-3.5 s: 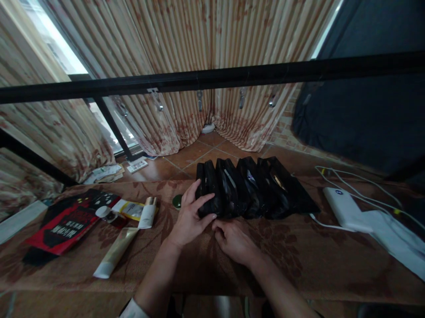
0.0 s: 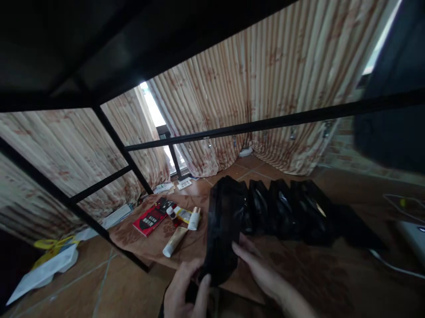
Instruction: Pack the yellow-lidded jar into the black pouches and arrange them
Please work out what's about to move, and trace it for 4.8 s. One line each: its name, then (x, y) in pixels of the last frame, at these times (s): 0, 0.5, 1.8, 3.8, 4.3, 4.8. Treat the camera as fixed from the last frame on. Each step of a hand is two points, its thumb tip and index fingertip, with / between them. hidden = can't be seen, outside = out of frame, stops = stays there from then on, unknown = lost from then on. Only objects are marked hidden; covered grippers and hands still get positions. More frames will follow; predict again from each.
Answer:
empty black mesh pouch: (224, 230) (246, 294) outside outside outside outside
left hand: (206, 276)/(206, 261) outside/(257, 300) outside/(288, 313) outside outside outside
right hand: (234, 243)/(226, 230) (272, 291)/(254, 268) outside unknown

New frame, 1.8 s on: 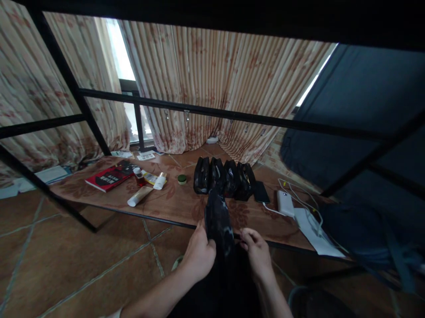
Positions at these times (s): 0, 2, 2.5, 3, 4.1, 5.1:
empty black mesh pouch: (220, 228) (211, 271) (195, 263) (190, 271) (193, 282) (186, 286)
left hand: (210, 242)/(218, 217) (186, 244)/(195, 228) (178, 228)/(182, 227) (189, 243)/(194, 245) (192, 253)/(193, 262) (190, 248)/(207, 235)
right hand: (243, 229)/(243, 232) (199, 311)/(201, 282) unknown

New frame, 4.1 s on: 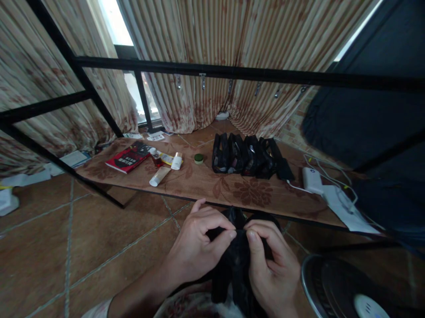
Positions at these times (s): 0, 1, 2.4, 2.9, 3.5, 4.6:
empty black mesh pouch: (234, 256) (229, 261) (231, 239) (221, 230) (225, 240) (227, 242)
left hand: (232, 231)/(234, 240) (230, 227)/(249, 215) (218, 231)/(227, 223) (216, 232)/(227, 229) (222, 233)/(226, 231) (223, 229)/(219, 240)
right hand: (251, 233)/(245, 238) (240, 233)/(237, 236) (245, 225)/(245, 213) (231, 233)/(226, 229) (232, 234)/(227, 234) (230, 230)/(229, 243)

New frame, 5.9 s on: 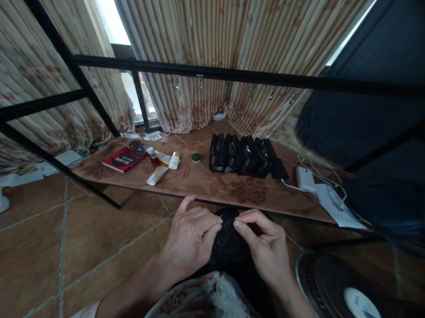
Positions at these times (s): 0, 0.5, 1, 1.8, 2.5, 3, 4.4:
empty black mesh pouch: (227, 235) (223, 234) (221, 236) (218, 239) (217, 240) (216, 245) (216, 236)
left hand: (217, 224)/(221, 231) (216, 229)/(222, 214) (211, 226)/(213, 225) (210, 227)/(213, 217) (208, 221)/(214, 222) (211, 224)/(221, 216) (200, 201)/(208, 198)
right hand: (236, 222)/(236, 229) (230, 226)/(228, 224) (235, 226)/(232, 225) (224, 226)/(218, 228) (224, 229)/(218, 229) (218, 229)/(218, 235) (231, 216)/(230, 225)

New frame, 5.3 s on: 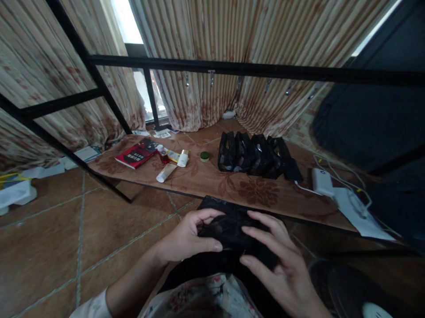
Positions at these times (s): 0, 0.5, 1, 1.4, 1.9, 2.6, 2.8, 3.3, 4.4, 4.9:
empty black mesh pouch: (229, 228) (226, 232) (225, 232) (226, 235) (228, 239) (225, 246) (224, 248) (227, 248) (223, 241) (223, 245)
left hand: (225, 252)/(229, 222) (224, 243)/(222, 208) (217, 232)/(225, 204) (217, 234)/(227, 203) (221, 227)/(225, 226) (221, 225)/(229, 225) (228, 230)/(236, 227) (224, 230)/(229, 227) (210, 226)/(212, 226) (210, 217)/(215, 221)
right hand: (245, 252)/(245, 230) (239, 241)/(237, 227) (238, 238)/(237, 218) (243, 233)/(236, 232) (242, 231)/(235, 232) (238, 231)/(234, 231) (237, 232)/(232, 235) (246, 234)/(242, 232) (253, 236)/(250, 233) (250, 232)/(249, 234)

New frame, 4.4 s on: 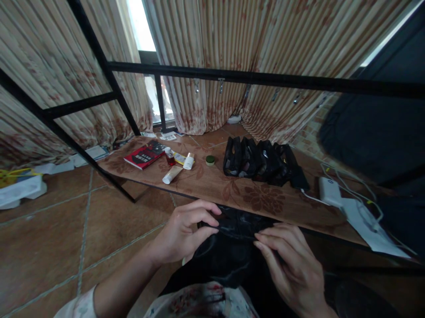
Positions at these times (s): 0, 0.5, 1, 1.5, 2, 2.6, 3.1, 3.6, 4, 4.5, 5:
empty black mesh pouch: (229, 246) (229, 249) (232, 238) (232, 219) (232, 222) (228, 234) (224, 220) (222, 218) (225, 223) (229, 238) (231, 239)
left hand: (217, 230)/(219, 230) (217, 221)/(222, 224) (215, 221)/(217, 198) (212, 236)/(213, 229) (212, 210)/(210, 190) (226, 270)/(235, 228) (226, 238)/(230, 212) (226, 234)/(229, 214) (223, 227)/(217, 194) (227, 230)/(232, 220) (226, 219)/(227, 224)
right hand: (260, 242)/(257, 239) (257, 238)/(255, 240) (264, 225)/(261, 225) (265, 226)/(280, 206) (240, 240)/(244, 206) (236, 220)/(226, 222) (240, 234)/(237, 213) (234, 237)/(233, 225) (237, 229)/(240, 237) (236, 233)/(245, 247) (239, 236)/(237, 230)

